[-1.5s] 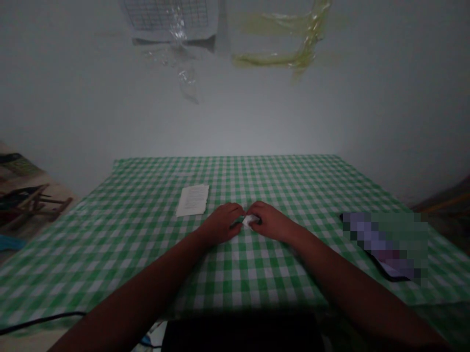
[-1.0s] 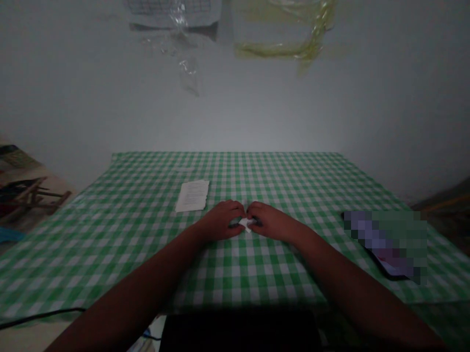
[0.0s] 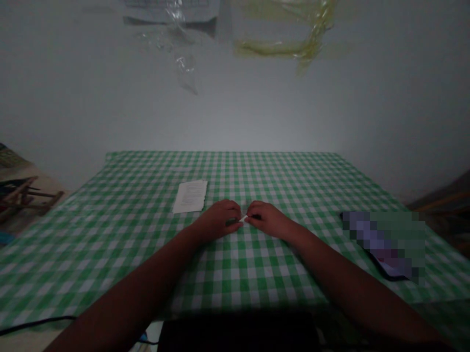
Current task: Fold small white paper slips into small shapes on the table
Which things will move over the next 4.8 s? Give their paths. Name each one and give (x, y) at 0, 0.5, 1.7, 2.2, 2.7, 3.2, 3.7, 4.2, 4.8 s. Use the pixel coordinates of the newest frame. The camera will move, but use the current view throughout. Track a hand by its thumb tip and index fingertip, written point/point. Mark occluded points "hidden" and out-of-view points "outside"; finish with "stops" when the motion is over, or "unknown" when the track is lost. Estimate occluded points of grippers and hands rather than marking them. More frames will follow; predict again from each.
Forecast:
small folded white paper slip: (243, 219) (242, 215) (239, 209) (238, 210) (237, 210) (240, 212) stops
left hand: (241, 223)/(241, 222) (237, 217)/(235, 217) (235, 212)/(232, 216) (234, 212)/(231, 214) (233, 211)/(229, 214) (235, 214)/(233, 214) (236, 214)/(234, 215) (238, 215)/(234, 216) (240, 219)/(237, 218)
right hand: (245, 219)/(247, 224) (247, 215)/(250, 221) (244, 221)/(237, 218) (247, 225)/(237, 217) (248, 220)/(239, 216) stops

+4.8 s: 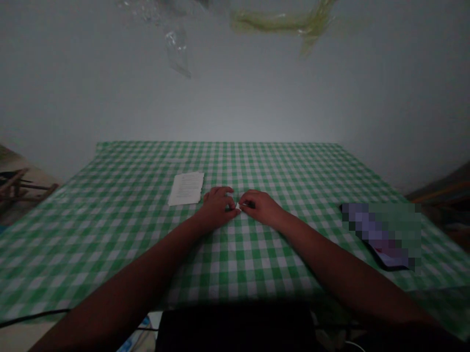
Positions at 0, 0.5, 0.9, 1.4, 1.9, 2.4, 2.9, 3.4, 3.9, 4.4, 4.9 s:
left hand: (237, 212)/(234, 210) (236, 210)/(238, 203) (236, 208)/(238, 203) (236, 208)/(238, 202) (236, 208)/(238, 201) (235, 208)/(238, 202) (239, 211)/(240, 205) stops
right hand: (243, 207)/(240, 207) (242, 209)/(238, 207) (243, 209)/(239, 208) (241, 208)/(239, 209) (250, 205)/(247, 206) (249, 209)/(246, 205) (249, 204)/(246, 208) (252, 207)/(246, 205) (248, 209)/(246, 212) stops

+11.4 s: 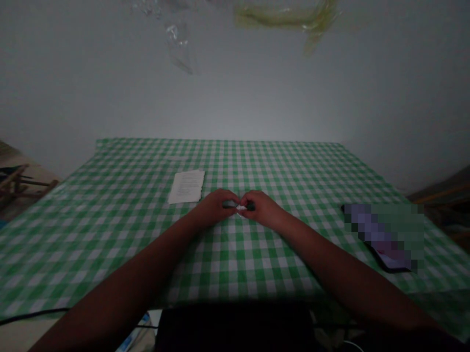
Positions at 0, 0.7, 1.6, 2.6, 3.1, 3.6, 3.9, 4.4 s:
left hand: (238, 210)/(241, 205) (238, 211)/(241, 207) (241, 202)/(241, 204) (241, 202)/(236, 203) (240, 204)/(238, 208) (243, 204)/(240, 211) (241, 200)/(236, 207) (243, 206)/(241, 213)
right hand: (240, 211)/(243, 209) (241, 211)/(244, 208) (241, 201)/(244, 203) (243, 201)/(246, 205) (243, 205)/(244, 207) (244, 197)/(247, 199) (244, 203)/(248, 206) (245, 202)/(244, 207)

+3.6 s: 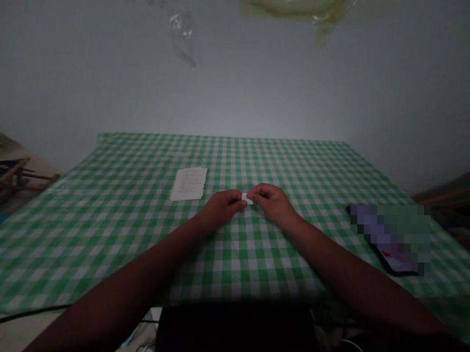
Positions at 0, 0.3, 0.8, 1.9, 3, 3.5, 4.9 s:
left hand: (246, 203)/(243, 210) (244, 199)/(239, 206) (247, 205)/(244, 211) (244, 200)/(243, 204) (234, 193)/(239, 190) (243, 202)/(242, 197) (244, 203)/(239, 200)

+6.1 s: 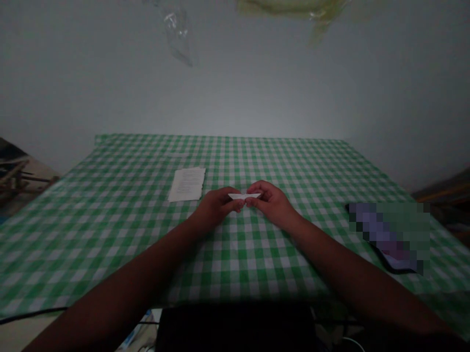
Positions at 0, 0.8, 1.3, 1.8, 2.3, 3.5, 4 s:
left hand: (245, 202)/(242, 201) (242, 194)/(238, 205) (241, 194)/(236, 207) (244, 201)/(240, 205) (244, 204)/(238, 208) (234, 191)/(235, 201) (234, 204)/(226, 210)
right hand: (246, 201)/(249, 194) (246, 195)/(247, 202) (252, 191)/(248, 202) (244, 200)/(246, 204) (244, 200)/(247, 205) (252, 191)/(248, 202) (249, 201)/(252, 205)

